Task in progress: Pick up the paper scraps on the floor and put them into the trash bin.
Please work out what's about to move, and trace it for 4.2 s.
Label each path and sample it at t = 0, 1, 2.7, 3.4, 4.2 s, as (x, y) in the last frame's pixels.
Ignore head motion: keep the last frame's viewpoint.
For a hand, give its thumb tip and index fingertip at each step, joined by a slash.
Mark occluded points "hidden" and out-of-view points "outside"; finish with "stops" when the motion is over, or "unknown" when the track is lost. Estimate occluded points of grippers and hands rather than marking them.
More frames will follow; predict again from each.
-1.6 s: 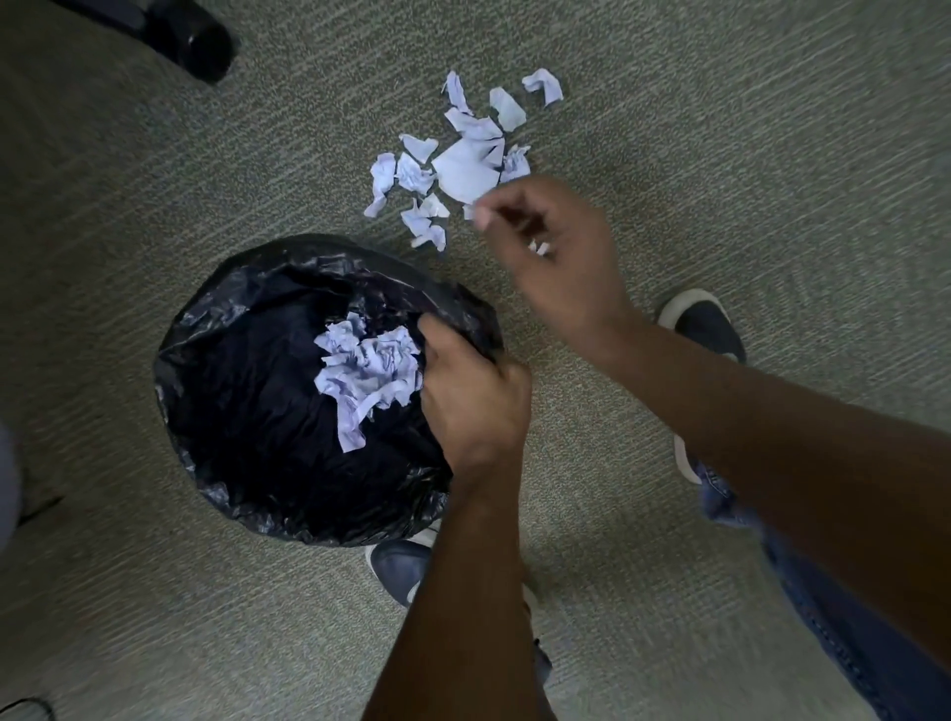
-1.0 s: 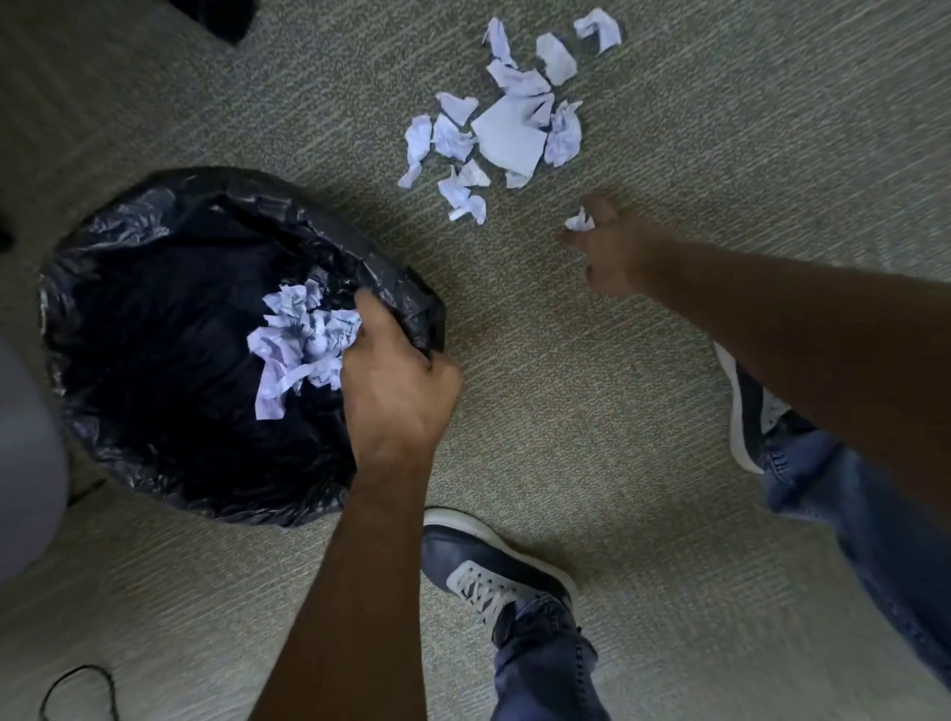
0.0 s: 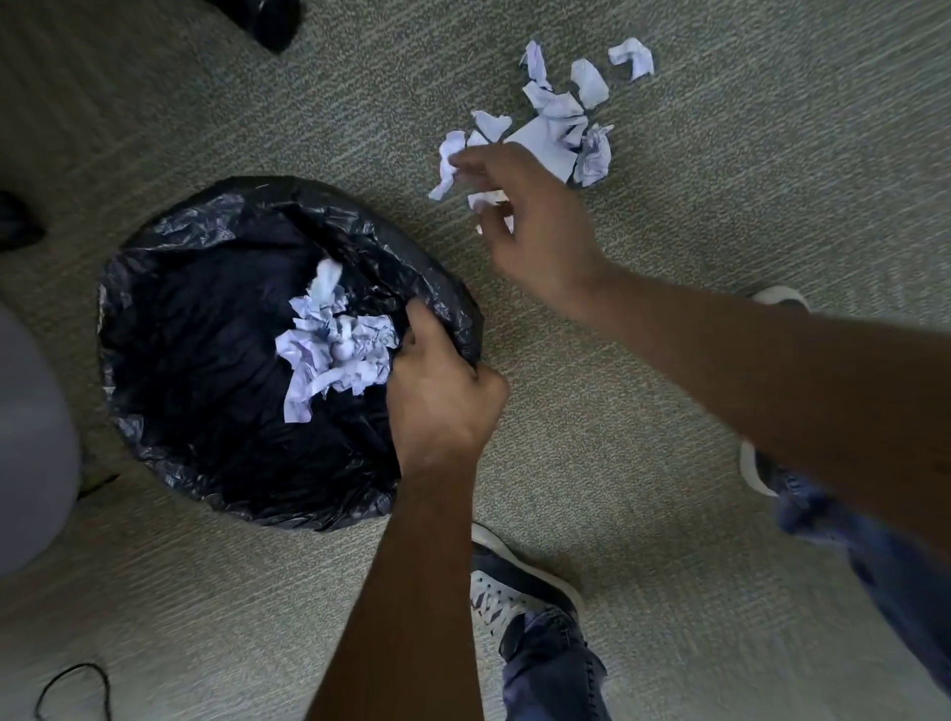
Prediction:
trash bin with black liner: (288, 352) (292, 350) (301, 353) (362, 283) (354, 276)
bunch of crumpled paper scraps: (464, 155) (494, 270) (366, 309) hidden hidden
large flat paper piece: (548, 153) (548, 153) (548, 153) (547, 203) (520, 183)
left hand: (470, 362)/(420, 303) (477, 363)/(424, 298) (493, 368)/(454, 320) (530, 355)/(505, 284) (540, 337)/(506, 289)
right hand: (485, 202)/(460, 147) (511, 272)/(488, 250) (425, 220)/(406, 199) (579, 249)/(544, 221) (527, 282)/(519, 203)

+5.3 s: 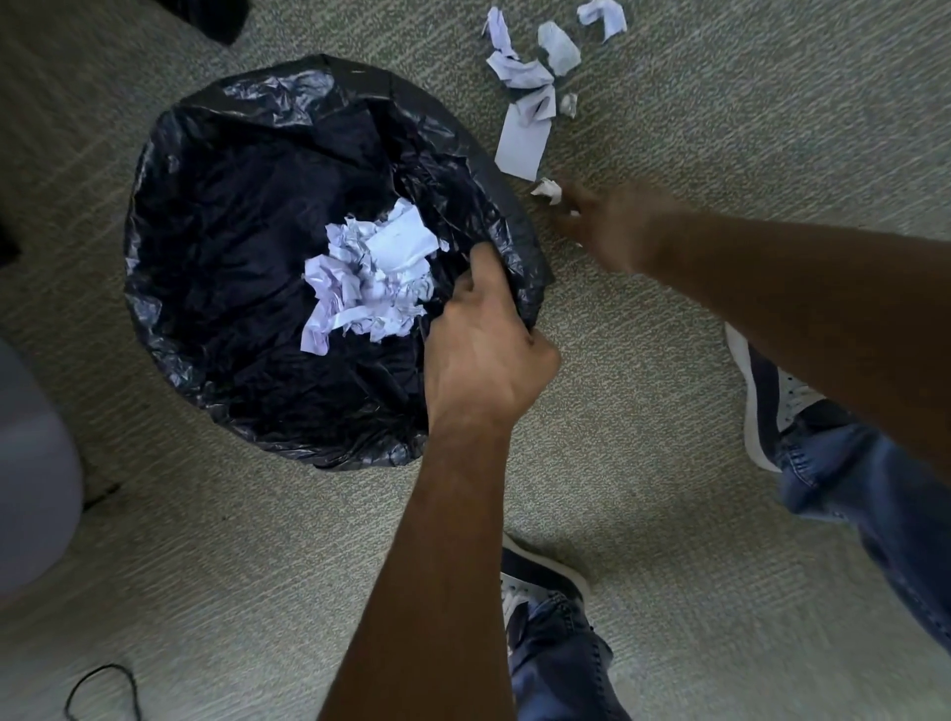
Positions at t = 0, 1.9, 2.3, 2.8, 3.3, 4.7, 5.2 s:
trash bin with black liner: (333, 263) (319, 276) (277, 224) (267, 162) (273, 161) (287, 135) (273, 135)
rectangular paper piece: (522, 146) (522, 146) (522, 146) (522, 146) (525, 148) (601, 9) (323, 109)
left hand: (526, 324)/(496, 260) (526, 319)/(497, 267) (478, 293)/(447, 210) (471, 252)/(454, 163) (477, 253)/(459, 163) (498, 265)/(480, 192) (483, 260)/(460, 180)
right hand: (591, 238)/(552, 212) (469, 166)/(476, 88) (570, 178)/(590, 127) (583, 211)/(564, 169) (568, 186)/(551, 149) outside outside

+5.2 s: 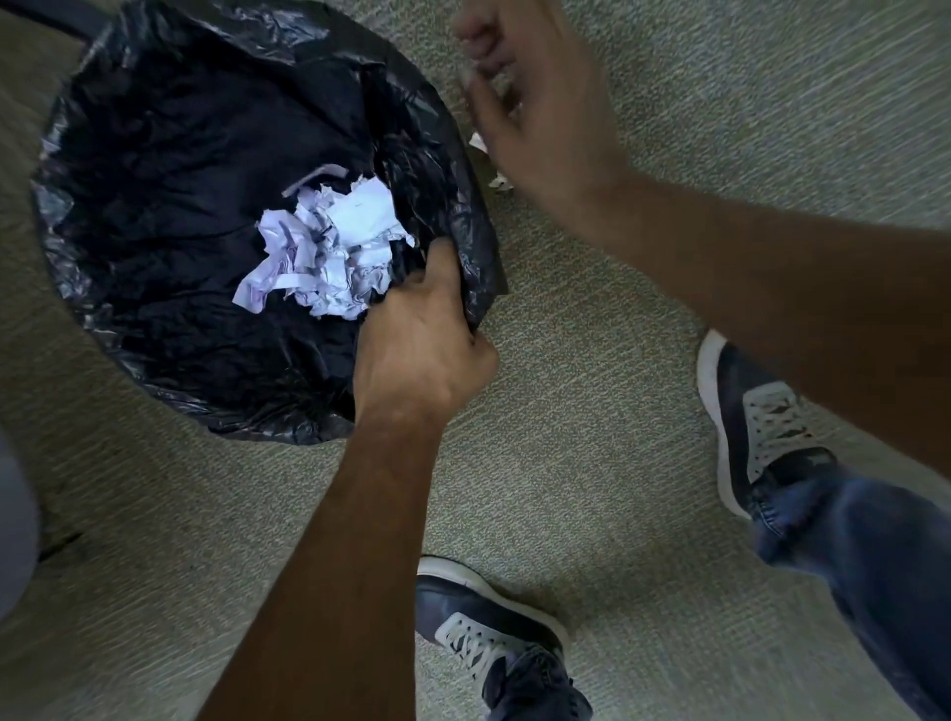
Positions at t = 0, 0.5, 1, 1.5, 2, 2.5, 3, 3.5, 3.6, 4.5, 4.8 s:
folded paper scraps: (481, 146) (501, 185) (515, 214) (358, 235) hidden hidden hidden hidden hidden hidden hidden
pale torn paper scrap: (539, 146) (539, 146) (539, 146) (539, 146) (539, 146) (577, 212) (558, 191) (536, 167) (531, 162) hidden hidden
narrow twisted paper scrap: (492, 129) (492, 129) (492, 129) (492, 129) (492, 129) (492, 129) (492, 129) (522, 181) (529, 127) hidden hidden
curled paper scrap: (582, 93) (582, 93) (582, 93) (582, 93) (582, 93) (582, 93) (582, 93) (582, 93) (582, 93) (568, 100) (563, 102)
left hand: (466, 331)/(445, 257) (467, 330)/(453, 262) (469, 330)/(450, 263) (482, 320)/(452, 283) (470, 329)/(445, 262) (468, 329)/(448, 267) (474, 328)/(450, 268) (476, 327)/(456, 265) (481, 328)/(460, 269) (471, 333)/(450, 268) (470, 332)/(450, 270)
right hand: (474, 58)/(473, 33) (497, 195)/(468, 128) (533, 215)/(533, 201) (378, 229)/(354, 181) (564, 56)/(563, 31) (588, 235)/(574, 210) (542, 186)/(504, 128) (529, 181)/(527, 159) (524, 166)/(532, 159) (540, 132)/(536, 66) (580, 156)/(581, 116)

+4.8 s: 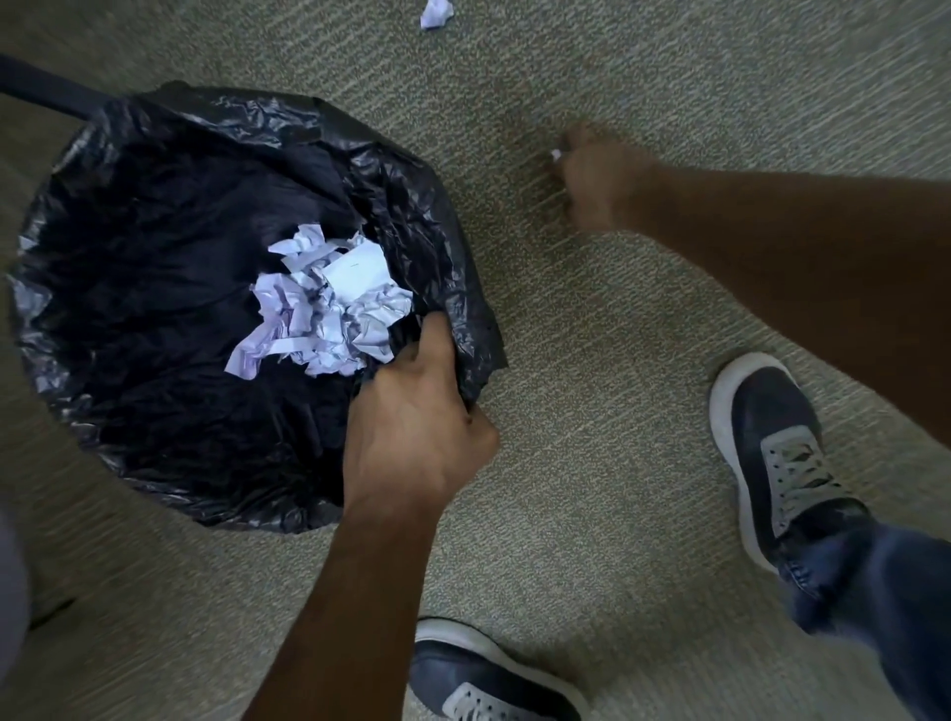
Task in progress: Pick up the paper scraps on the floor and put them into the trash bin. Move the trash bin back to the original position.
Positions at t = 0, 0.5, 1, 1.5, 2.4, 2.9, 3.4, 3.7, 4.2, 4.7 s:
trash bin with black liner: (253, 308) (256, 330) (244, 338) (238, 327) (262, 359) (266, 355) (272, 350) (268, 350) (236, 350) (296, 341)
curled paper scrap: (557, 155) (425, 136) hidden hidden hidden hidden hidden hidden hidden hidden
small crumpled paper ball: (435, 13) (435, 13) (435, 13) (435, 13) (435, 13) (431, 22) (406, 15) (284, 247) hidden hidden
left hand: (465, 404)/(442, 343) (468, 403)/(446, 333) (416, 447)/(404, 366) (392, 464)/(396, 410) (503, 409)/(478, 365) (467, 390)/(453, 342) (475, 400)/(459, 350) (479, 403)/(474, 405) (472, 387)/(393, 363) (276, 493)/(205, 508)
right hand: (576, 207)/(575, 167) (436, 213)/(418, 107) (417, 265)/(356, 173) (401, 261)/(353, 194) (500, 99)/(456, 49) (480, 80)/(454, 41) (441, 97)/(419, 27) (369, 281)/(307, 253) (416, 261)/(353, 166) (471, 250)/(466, 210)

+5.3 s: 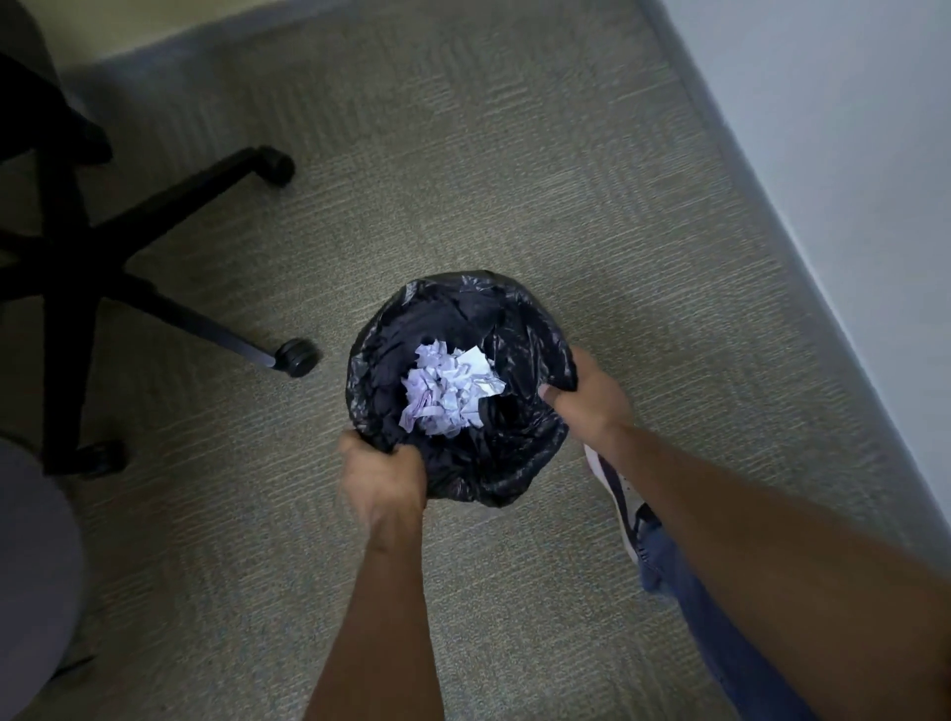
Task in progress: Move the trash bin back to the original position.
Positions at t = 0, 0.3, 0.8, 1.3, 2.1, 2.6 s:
trash bin with black liner: (461, 388) (532, 321) (605, 215) (558, 29) outside outside
left hand: (397, 455)/(375, 441) (449, 391)/(425, 372) (502, 318)/(460, 295) (479, 60)/(438, 55) outside outside
right hand: (545, 384)/(554, 353) (614, 343)/(627, 331) (744, 251)/(752, 251) (645, 121)/(660, 95) outside outside

